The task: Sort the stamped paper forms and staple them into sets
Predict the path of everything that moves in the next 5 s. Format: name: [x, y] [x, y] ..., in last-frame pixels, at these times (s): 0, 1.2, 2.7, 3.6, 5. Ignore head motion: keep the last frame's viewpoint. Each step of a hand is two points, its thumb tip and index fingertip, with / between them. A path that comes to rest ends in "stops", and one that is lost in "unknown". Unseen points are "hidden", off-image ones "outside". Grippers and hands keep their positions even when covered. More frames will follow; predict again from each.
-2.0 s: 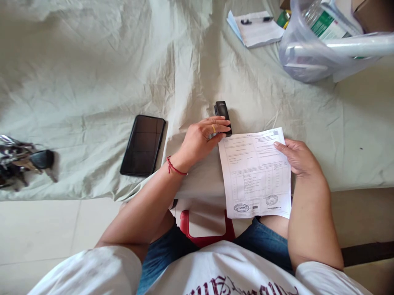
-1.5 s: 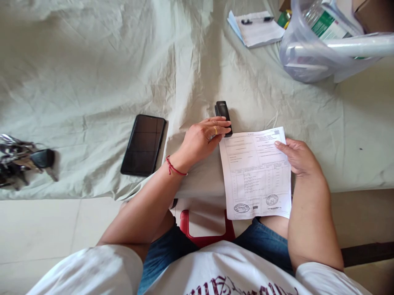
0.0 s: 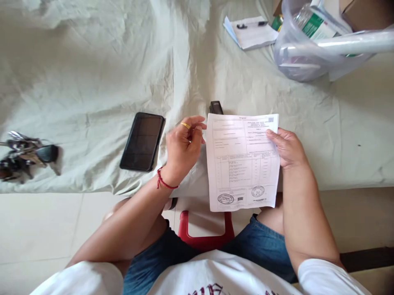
stack of stamped paper forms: [243, 162] [228, 136] [217, 130] [231, 129] [217, 132]
left hand: [199, 126]/[205, 124] [209, 136]/[211, 139] [202, 135]/[197, 129] [196, 124]/[198, 131] [197, 124]/[198, 130]
right hand: [265, 129]/[261, 130] [246, 137]/[247, 127] unknown

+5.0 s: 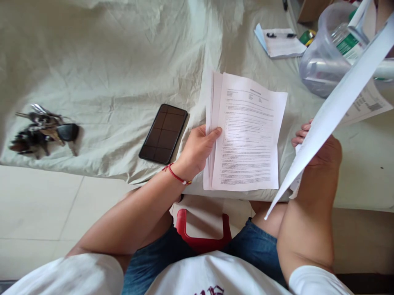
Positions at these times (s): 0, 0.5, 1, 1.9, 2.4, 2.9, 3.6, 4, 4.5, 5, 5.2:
stack of stamped paper forms: [246, 135] [246, 135] [247, 135] [260, 134] [263, 130] [265, 128] [264, 125] [263, 128] [265, 124] [267, 121] [265, 120]
left hand: [230, 124]/[225, 130] [229, 124]/[225, 130] [228, 124]/[225, 130] [226, 123]/[223, 131] [223, 122]/[222, 132] [222, 120]/[221, 130] [224, 117]/[224, 125] [224, 123]/[224, 128] [223, 124]/[225, 127] [222, 123]/[225, 132] [222, 115]/[223, 127]

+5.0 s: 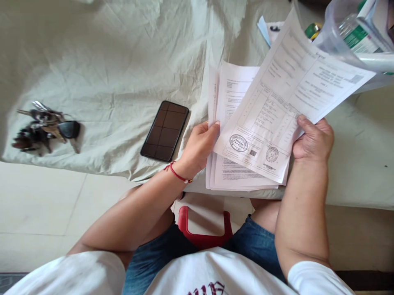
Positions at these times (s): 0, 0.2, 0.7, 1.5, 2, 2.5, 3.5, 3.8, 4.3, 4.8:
stack of stamped paper forms: [270, 118] [268, 117] [266, 118] [269, 120] [270, 118] [267, 122] [258, 128] [256, 129] stops
left hand: [224, 120]/[227, 130] [224, 111]/[225, 124] [223, 110]/[225, 123] [224, 112]/[225, 125] [223, 112]/[224, 125] [223, 113]/[225, 124] [225, 113]/[227, 122] [225, 114]/[228, 123] [222, 114]/[227, 124] [222, 109]/[228, 121]
right hand: [296, 119]/[305, 107] [294, 119]/[304, 106] [291, 118]/[300, 108] [305, 118]/[311, 109] [310, 116]/[315, 105] [302, 117]/[307, 108] [282, 121]/[286, 114] [280, 120]/[285, 115] [277, 122]/[280, 115] [276, 121]/[277, 116]

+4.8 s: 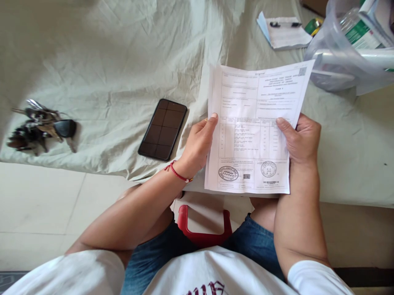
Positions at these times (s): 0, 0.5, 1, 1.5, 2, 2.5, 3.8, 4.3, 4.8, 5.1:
stack of stamped paper forms: [252, 129] [251, 126] [251, 128] [246, 129] [247, 129] [253, 129] [318, 72] [323, 103] [331, 78] [294, 102]
left hand: [220, 107]/[226, 119] [227, 111]/[227, 125] [226, 116]/[228, 125] [224, 118]/[228, 127] [224, 118]/[228, 126] [222, 117]/[228, 121] [245, 140]/[230, 135] [251, 149]/[238, 136] [256, 137]/[244, 134] [246, 112]/[242, 130]
right hand: [275, 119]/[276, 114] [273, 118]/[275, 113] [271, 119]/[273, 114] [266, 123]/[278, 110] [273, 121]/[280, 112] [273, 129]/[273, 119] unknown

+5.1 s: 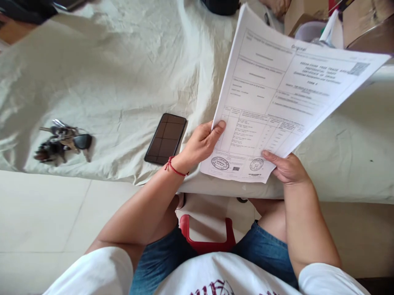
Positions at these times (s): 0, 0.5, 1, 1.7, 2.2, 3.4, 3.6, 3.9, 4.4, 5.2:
stack of stamped paper forms: [271, 111] [260, 138] [250, 144] [248, 167] [251, 168] [248, 170] stops
left hand: [231, 120]/[232, 135] [236, 126]/[232, 144] [228, 119]/[226, 136] [224, 124]/[223, 135] [230, 126]/[225, 121] [237, 131]/[232, 129] [233, 124]/[228, 132] [235, 126]/[234, 129] [228, 123]/[228, 128] [220, 126]/[220, 135]
right hand: [261, 152]/[260, 137] [285, 140]/[277, 138] [273, 140]/[267, 141] [272, 153]/[263, 154] [278, 152]/[272, 146] [269, 146]/[265, 149] [269, 146]/[263, 149] stops

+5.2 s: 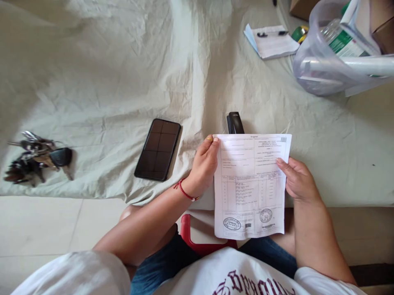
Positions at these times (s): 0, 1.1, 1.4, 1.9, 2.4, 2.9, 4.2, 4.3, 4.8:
stack of stamped paper forms: [251, 184] [246, 203] [253, 211] [261, 205] [263, 199] [263, 195] [256, 201] stops
left hand: [220, 135]/[219, 144] [240, 148]/[234, 155] [237, 154]/[237, 163] [226, 154]/[224, 165] [229, 153]/[226, 163] [226, 155]/[221, 160] [224, 157]/[221, 163] stops
right hand: [275, 157]/[266, 156] [249, 149]/[246, 156] [250, 156]/[253, 164] [248, 150]/[255, 158] [248, 144]/[256, 151] [250, 136]/[237, 122] [214, 115]/[214, 107] [215, 116]/[214, 108] [218, 116]/[216, 115]

